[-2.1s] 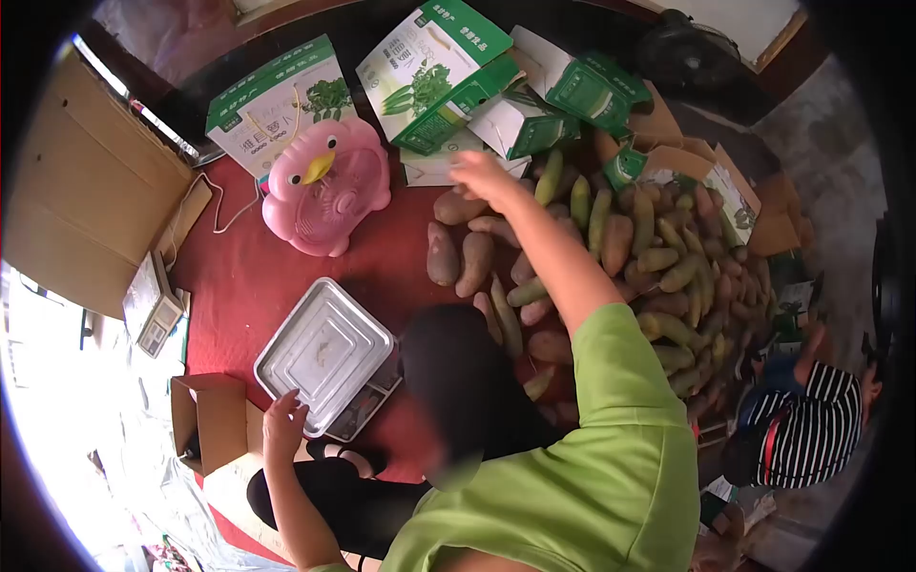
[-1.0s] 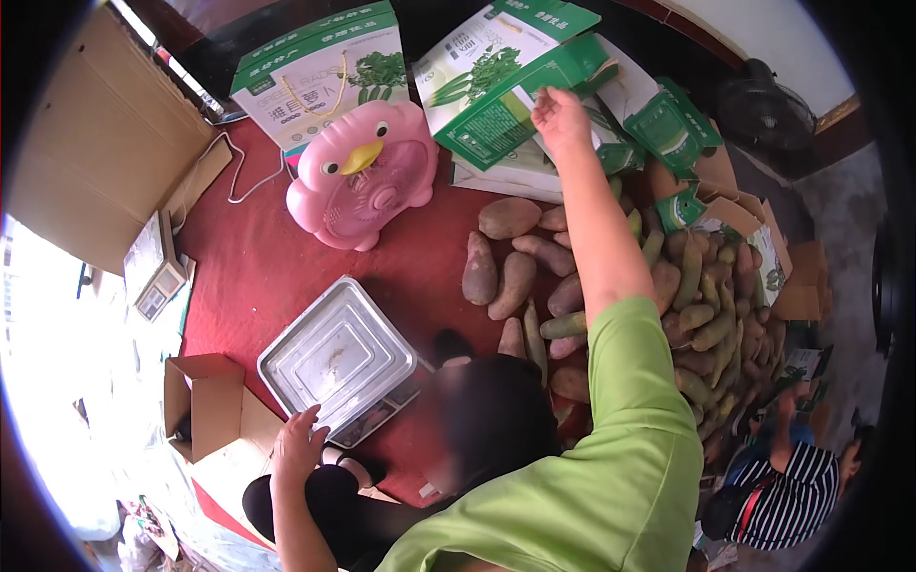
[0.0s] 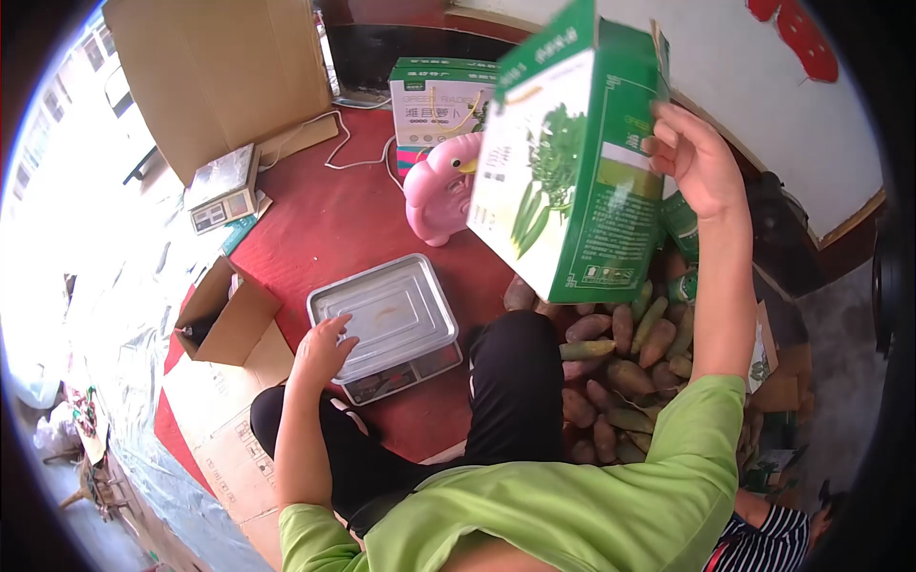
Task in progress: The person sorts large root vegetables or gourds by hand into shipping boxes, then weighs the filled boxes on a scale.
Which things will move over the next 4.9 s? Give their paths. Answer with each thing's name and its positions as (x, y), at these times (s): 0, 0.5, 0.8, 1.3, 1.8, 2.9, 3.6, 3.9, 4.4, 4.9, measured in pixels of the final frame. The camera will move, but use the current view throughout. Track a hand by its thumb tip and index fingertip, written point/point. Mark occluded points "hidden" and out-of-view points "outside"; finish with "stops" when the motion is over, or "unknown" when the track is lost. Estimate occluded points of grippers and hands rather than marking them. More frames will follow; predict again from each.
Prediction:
green and white cardboard gift box: (570, 164) (306, 207) (321, 293) (353, 290) (398, 287) (398, 298) (402, 296) (405, 292) (385, 287) (367, 299)
green radish: hidden hidden hidden hidden hidden (565, 386) (565, 386) (569, 379) (561, 357) (461, 247)
left hand: (354, 343)/(349, 320) (245, 308)/(209, 296) (259, 322)/(239, 301) (311, 323)/(305, 307) (326, 327)/(325, 320) (328, 318)/(320, 310) (326, 315)/(320, 307) (328, 316)/(324, 310) (324, 324)/(325, 317) (322, 324)/(320, 318)
right hand: (668, 107)/(655, 110) (445, 220)/(432, 196) (435, 265)/(426, 255) (461, 213)/(456, 219) (450, 222)/(454, 212) (572, 307)/(570, 298) (586, 396)/(587, 396) (558, 383)/(576, 389) (547, 371)/(554, 365) (457, 237)/(459, 175)

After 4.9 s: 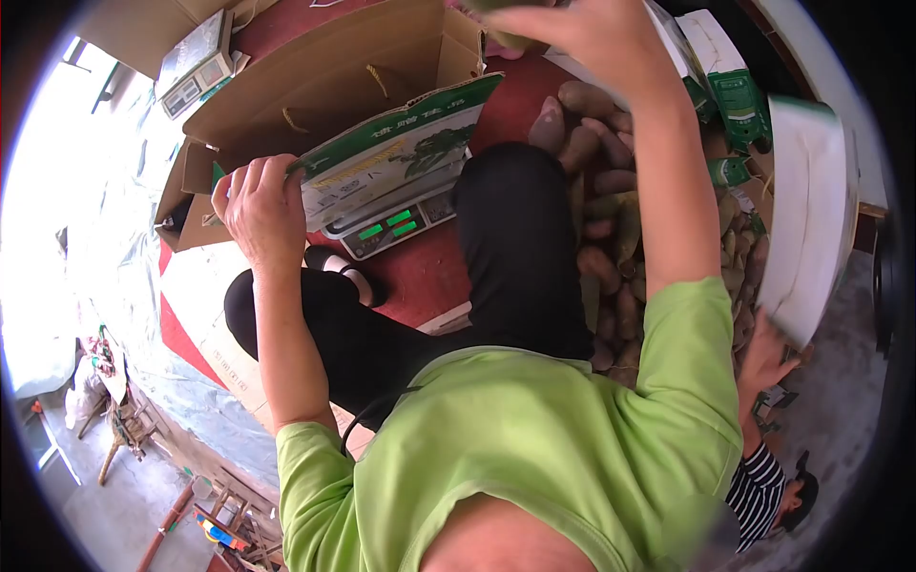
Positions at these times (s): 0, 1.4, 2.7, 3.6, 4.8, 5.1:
green and white cardboard gift box: (351, 122) (379, 117) (373, 125) (388, 116) (389, 112) (384, 102)
green radish: (595, 307) (595, 307) (606, 12) hidden hidden hidden
right hand: (497, 10)/outside (596, 269)/(605, 264) (537, 56)/outside (564, 87)/(565, 74) (603, 239)/(607, 220) (589, 235)/(588, 224)

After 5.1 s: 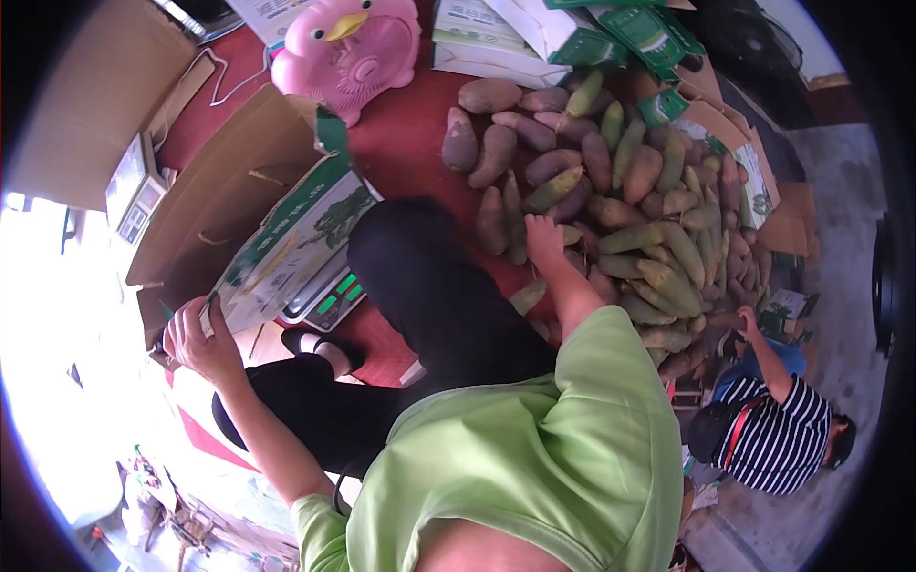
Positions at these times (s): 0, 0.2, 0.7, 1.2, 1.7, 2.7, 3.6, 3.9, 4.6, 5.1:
green and white cardboard gift box: (258, 214) (244, 216) (237, 232) (251, 252) (267, 230) (262, 227) (234, 260) (244, 266) (265, 231) (271, 223)
green radish: (567, 204) (560, 215) (527, 153) (174, 208) hidden hidden hidden hidden hidden hidden
green radish: hidden hidden hidden (655, 326) (655, 326) (672, 305) (246, 265) (144, 288) hidden hidden
right hand: (533, 234)/(529, 223) (534, 243)/(525, 227) (514, 166)/(531, 132) (200, 247)/(183, 179) (494, 194)/(501, 179) (655, 284)/(657, 271) (411, 111)/(459, 20) (177, 239)/(167, 167) (522, 175)/(523, 158) (670, 237)/(683, 214)

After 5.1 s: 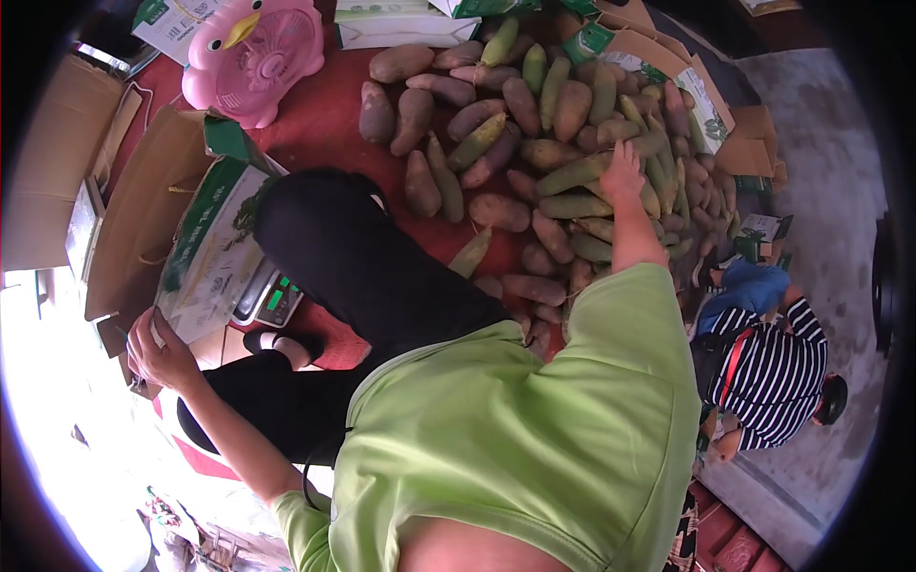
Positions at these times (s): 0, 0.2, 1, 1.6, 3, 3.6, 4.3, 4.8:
green and white cardboard gift box: (186, 229) (186, 230) (184, 233) (167, 239) (178, 239) (188, 229) (190, 220) (188, 221)
green radish: (637, 186) (638, 185) (563, 149) (271, 163) hidden hidden hidden hidden
right hand: (611, 167)/(620, 140) (614, 180)/(616, 153) (559, 160)/(574, 133) (377, 154)/(367, 110) (167, 140)/(169, 114) (537, 187)/(544, 174) (565, 185)/(561, 174) (562, 187)/(558, 173)

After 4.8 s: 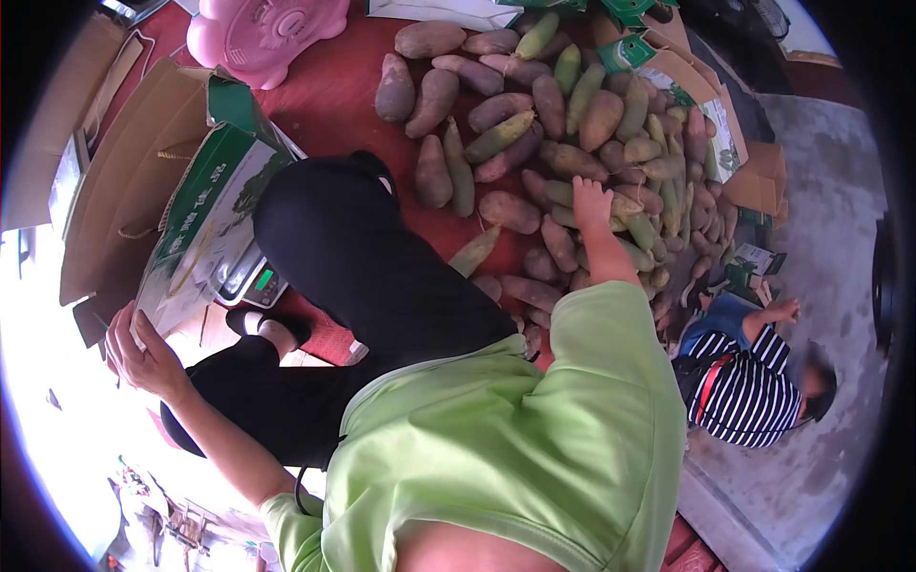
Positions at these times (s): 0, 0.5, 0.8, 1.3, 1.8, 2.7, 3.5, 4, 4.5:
green and white cardboard gift box: (179, 200) (146, 216) (124, 239) (140, 240) (172, 204) (179, 204) (144, 230) (112, 265) (132, 280)
green radish: (587, 197) (420, 111) (95, 46) (117, 250) hidden hidden (176, 203) stops
green radish: hidden hidden hidden hidden hidden (614, 269) (611, 257) (502, 152) (103, 169)
left hand: (134, 310)/(128, 304) (137, 316)/(132, 312) (140, 321)/(133, 321) (137, 319)/(130, 317) (122, 318)/(120, 308) (100, 336)/(104, 321) (107, 333)/(115, 333) (115, 341)/(120, 346) (115, 337)/(118, 339)
right hand: (580, 199)/(579, 183) (465, 139)/(480, 91) (156, 76)/outside (102, 270)/(89, 219) (452, 135)/(454, 123) (583, 253)/(583, 242) (571, 258)/(578, 237) (537, 151)/(554, 121) unknown

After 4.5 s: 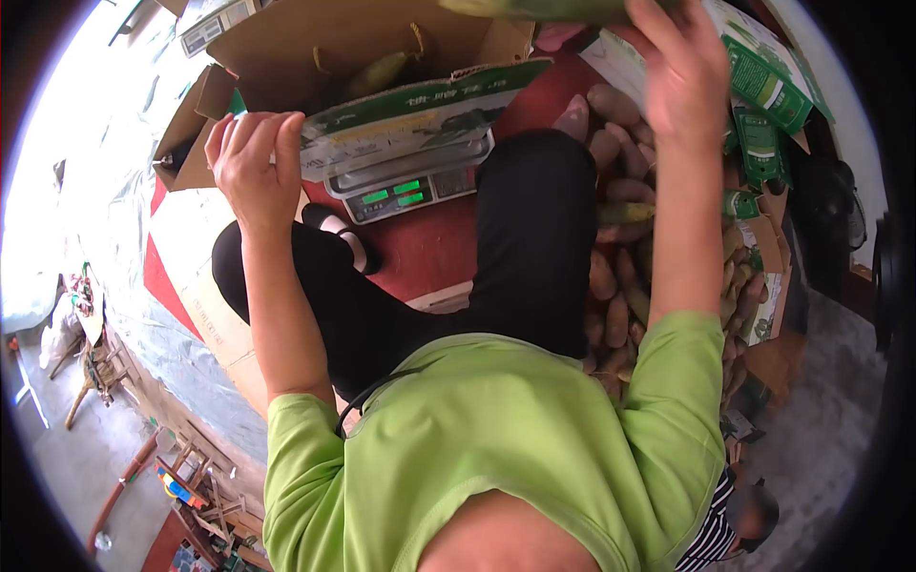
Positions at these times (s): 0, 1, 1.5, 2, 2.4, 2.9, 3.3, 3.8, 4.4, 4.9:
green and white cardboard gift box: (379, 86) (402, 80) (407, 78) (392, 83) (394, 104) (392, 106) (384, 110) (385, 108) (383, 84) (367, 84)
green radish: (646, 309) (646, 309) (646, 309) (647, 311) (648, 311) (656, 256) (634, 222) (629, 223) (677, 31) hidden
left hand: (298, 114)/(293, 119) (258, 105)/(267, 101) (263, 103)/(269, 99) (257, 109)/(269, 103) (262, 112)/(272, 105) (271, 116)/(275, 112) (261, 116)/(262, 110) (253, 120)/(256, 114) (261, 118)/(263, 116) (203, 134)/(215, 122)
right hand: outside (626, 315)/(630, 311) (575, 300)/(579, 301) (631, 297)/(643, 283) (632, 308)/(638, 292) (664, 255)/(685, 246) (651, 227)/(670, 212) (643, 229)/(661, 214) (742, 75)/(749, 49) outside

